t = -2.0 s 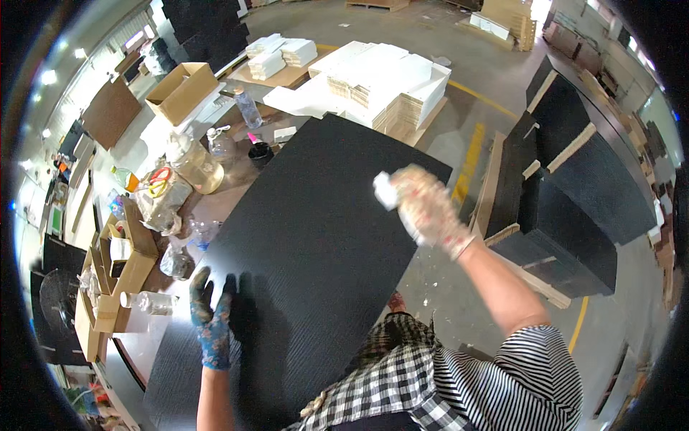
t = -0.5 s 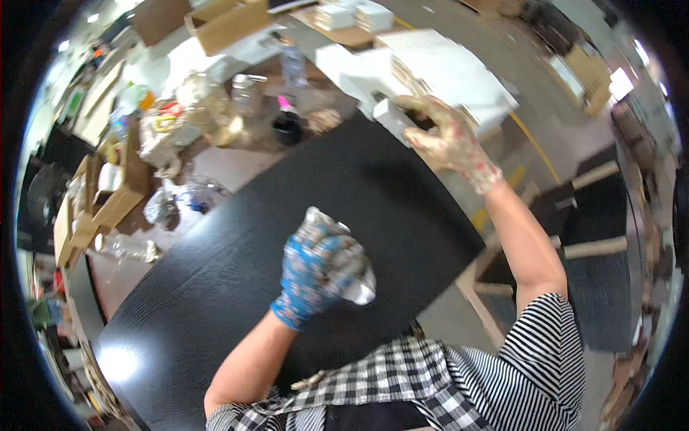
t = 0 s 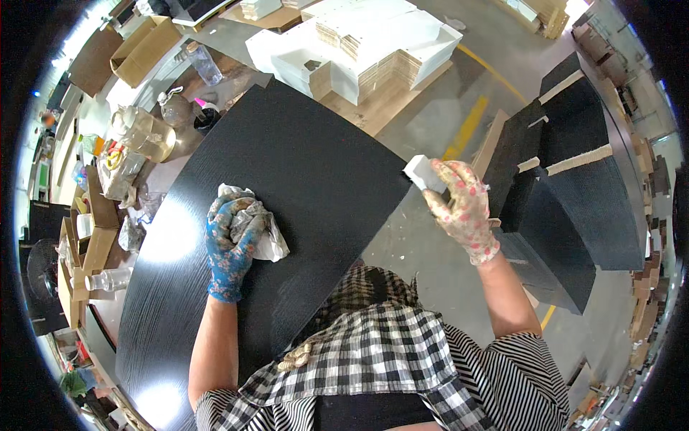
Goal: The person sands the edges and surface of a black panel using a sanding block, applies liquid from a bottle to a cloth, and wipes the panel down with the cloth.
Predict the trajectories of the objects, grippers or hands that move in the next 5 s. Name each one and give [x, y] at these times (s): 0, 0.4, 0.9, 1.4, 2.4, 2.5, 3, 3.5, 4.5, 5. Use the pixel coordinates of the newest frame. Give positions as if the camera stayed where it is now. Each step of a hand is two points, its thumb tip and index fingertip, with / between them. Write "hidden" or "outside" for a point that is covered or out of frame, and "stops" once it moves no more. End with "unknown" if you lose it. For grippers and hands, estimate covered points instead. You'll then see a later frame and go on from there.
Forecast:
white sanding block: [424, 175] [394, 203] [346, 271] [282, 315] [225, 398] [219, 401] [185, 414] [173, 392] [141, 266] [239, 114]
white wiping cloth: [256, 224] [259, 258] [226, 353] [208, 416] [245, 424] [246, 423] outside outside outside [208, 348]
left hand: [259, 223]/[252, 206] [258, 260]/[254, 242] [226, 357]/[215, 339] [210, 423]/[199, 407] [239, 419]/[235, 410] [238, 417]/[234, 409] [233, 430]/[231, 424] outside outside [210, 351]/[198, 340]
right hand: [430, 193]/[437, 165] [405, 229]/[407, 197] [352, 292]/[352, 265] [301, 333]/[286, 326] [237, 410]/[218, 407] [232, 413]/[212, 410] [193, 430]/[180, 428] [171, 403]/[166, 404] [135, 282]/[128, 274] [238, 113]/[230, 107]

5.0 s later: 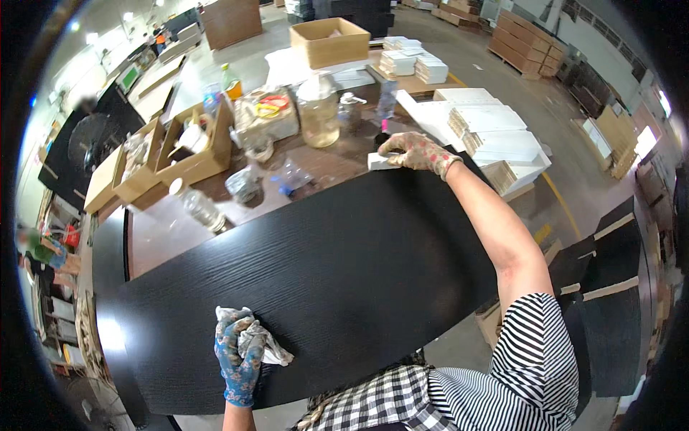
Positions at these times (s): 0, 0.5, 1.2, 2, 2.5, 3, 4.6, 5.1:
white sanding block: [381, 162] [489, 140] [503, 225] [527, 198] [512, 214] [556, 291] hidden hidden
white wiping cloth: [257, 336] [307, 271] [352, 203] [141, 361] [287, 372] [496, 249] [271, 357] [169, 410]
black wood-grain panel: [323, 291] [323, 291] [323, 291] [323, 291] [323, 291] [323, 291] [264, 274] [278, 276]
left hand: [258, 340]/[251, 324] [317, 273]/[316, 250] [364, 199]/[358, 180] [136, 357]/[132, 347] [306, 371]/[291, 352] [490, 280]/[494, 275] [299, 370]/[291, 353] [160, 404]/[155, 395]
right hand: [389, 161]/[382, 152] [498, 146]/[493, 136] [514, 235]/[507, 220] [531, 216]/[531, 200] [529, 230]/[520, 213] [563, 303]/[559, 288] [302, 193]/[296, 179] [299, 217]/[298, 195]

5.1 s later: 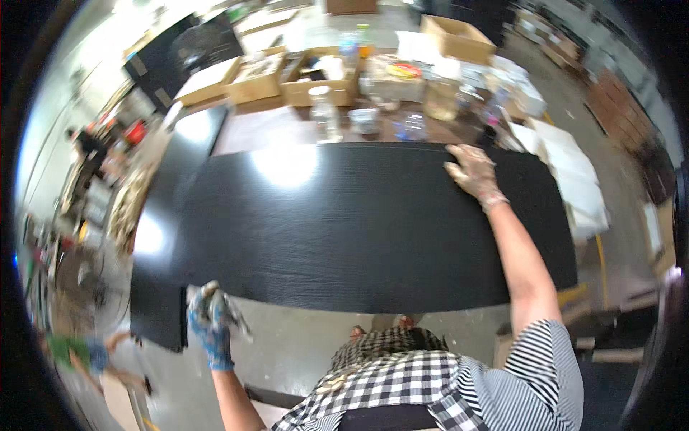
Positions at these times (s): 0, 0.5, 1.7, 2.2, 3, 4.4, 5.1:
white wiping cloth: [223, 308] [267, 294] [319, 239] [360, 293] [302, 342] [297, 219] [376, 204]
black wood-grain panel: [366, 226] [376, 228] [355, 99] [359, 162] [353, 225] [374, 249] [374, 249]
left hand: [216, 298]/[213, 286] [299, 317]/[312, 286] [323, 204]/[330, 170] [361, 267]/[356, 243] [275, 322]/[283, 326] [297, 191]/[303, 177] [382, 186]/[390, 172]
right hand: [448, 166]/[453, 149] [415, 286]/[405, 235] [488, 22]/[488, 23] [441, 72]/[444, 73] [427, 148]/[420, 139] [338, 191]/[337, 171] [445, 161]/[449, 150]

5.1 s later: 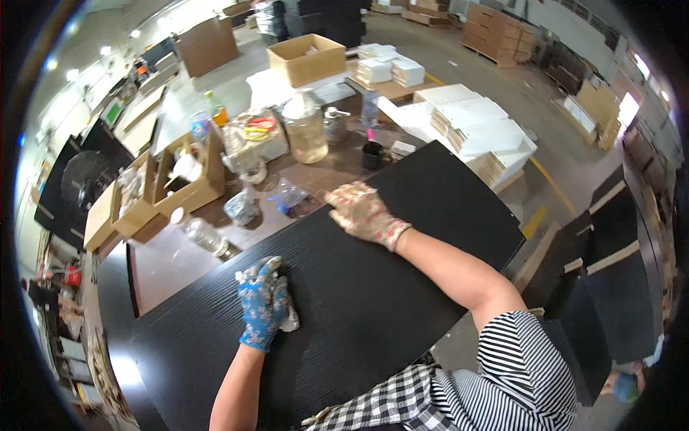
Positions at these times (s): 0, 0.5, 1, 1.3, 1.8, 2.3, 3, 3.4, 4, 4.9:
white wiping cloth: [283, 304] [298, 276] [300, 261] [327, 217] [471, 160] [523, 193] [472, 219] [533, 221] [460, 237] [432, 313]
black wood-grain panel: [334, 302] [361, 281] [356, 290] [356, 290] [356, 290] [356, 290] [341, 293] [347, 295] [357, 273] [357, 273]
clear bottle with white cap: [203, 234] [203, 234] [203, 234] [203, 234] [203, 234] [203, 234] [203, 234] [203, 234] [198, 236] [204, 220]
left hand: [280, 282]/[280, 264] [296, 240]/[293, 225] [287, 231]/[282, 213] [280, 232]/[266, 208] [255, 249]/[249, 234] [262, 240]/[260, 227] [273, 227]/[271, 215] [279, 224]/[279, 212] [195, 236]/[166, 229] [203, 212]/[195, 204]
right hand: [333, 213]/[332, 198] [325, 217]/[325, 205] [316, 233]/[309, 207] [348, 222]/[339, 191] [465, 162]/[463, 154] [518, 195]/[517, 183] [469, 251]/[467, 237] [516, 234]/[516, 221] [473, 250]/[472, 230] [440, 316]/[442, 302]

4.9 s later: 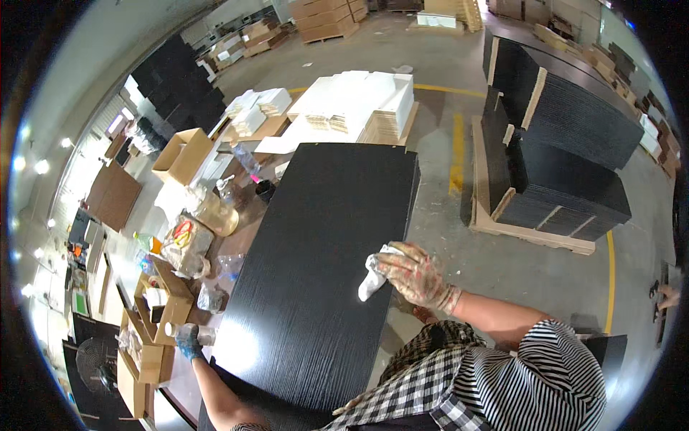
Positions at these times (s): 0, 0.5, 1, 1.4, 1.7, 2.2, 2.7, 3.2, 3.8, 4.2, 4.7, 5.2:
white wiping cloth: [378, 272] [404, 143] [402, 209] [378, 192] [370, 198] [360, 228] [280, 215] [384, 249] [411, 168] [415, 156] [396, 154] [371, 185]
clear bottle with white cap: [193, 334] [165, 316] [251, 307] [261, 290] [268, 281] [334, 272] [300, 265] [290, 279] [287, 290] [291, 294] [291, 293] [302, 278]
left hand: [187, 328]/[178, 328] [154, 321]/[139, 313] [254, 314]/[224, 299] [292, 298]/[256, 284] [301, 292]/[268, 273] [343, 305]/[317, 269] [333, 270]/[295, 242] [324, 291]/[292, 268] [328, 295]/[273, 271] [329, 303]/[275, 281] [330, 299]/[276, 277] [341, 290]/[305, 267]
right hand: [390, 269]/[375, 258] [409, 148]/[403, 141] [400, 196]/[389, 195] [382, 204]/[372, 183] [373, 192]/[363, 176] [361, 231]/[349, 215] [306, 243]/[284, 206] [391, 262]/[377, 248] [412, 183]/[403, 175] [420, 174]/[410, 167] [399, 163]/[393, 157] [367, 220]/[355, 219]

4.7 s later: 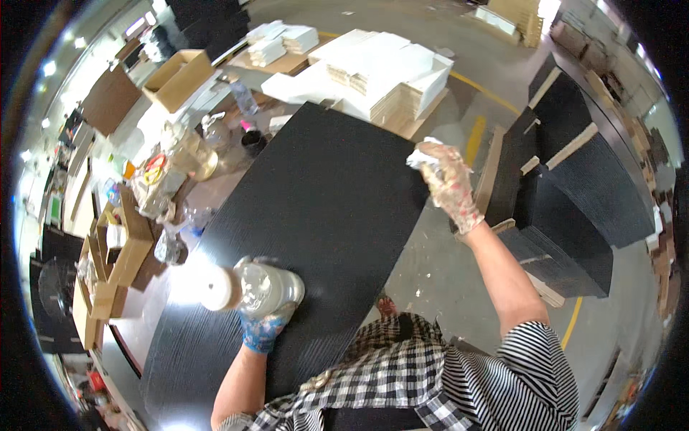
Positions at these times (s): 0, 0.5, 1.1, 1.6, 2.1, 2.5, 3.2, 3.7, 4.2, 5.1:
white wiping cloth: [424, 157] [383, 186] [440, 213] [428, 226] [377, 302] [392, 277] [319, 364] [275, 381] [282, 376] outside
clear bottle with white cap: [256, 289] [273, 279] [262, 274] [261, 279] [254, 265] [198, 334] [173, 392] [164, 384] [171, 377] outside
left hand: [297, 302]/[245, 259] [310, 305]/[279, 264] [304, 301]/[279, 269] [308, 307]/[262, 251] [305, 300]/[274, 257] [234, 353]/[207, 322] [195, 393]/[177, 383] [187, 386]/[175, 377] [197, 388]/[168, 369] outside
right hand: [424, 169]/[420, 160] [365, 222]/[352, 217] [429, 250]/[420, 239] [421, 251]/[417, 237] [386, 308]/[388, 284] [402, 286]/[390, 279] [322, 394]/[306, 387] [291, 402]/[277, 402] [291, 393]/[284, 393] outside

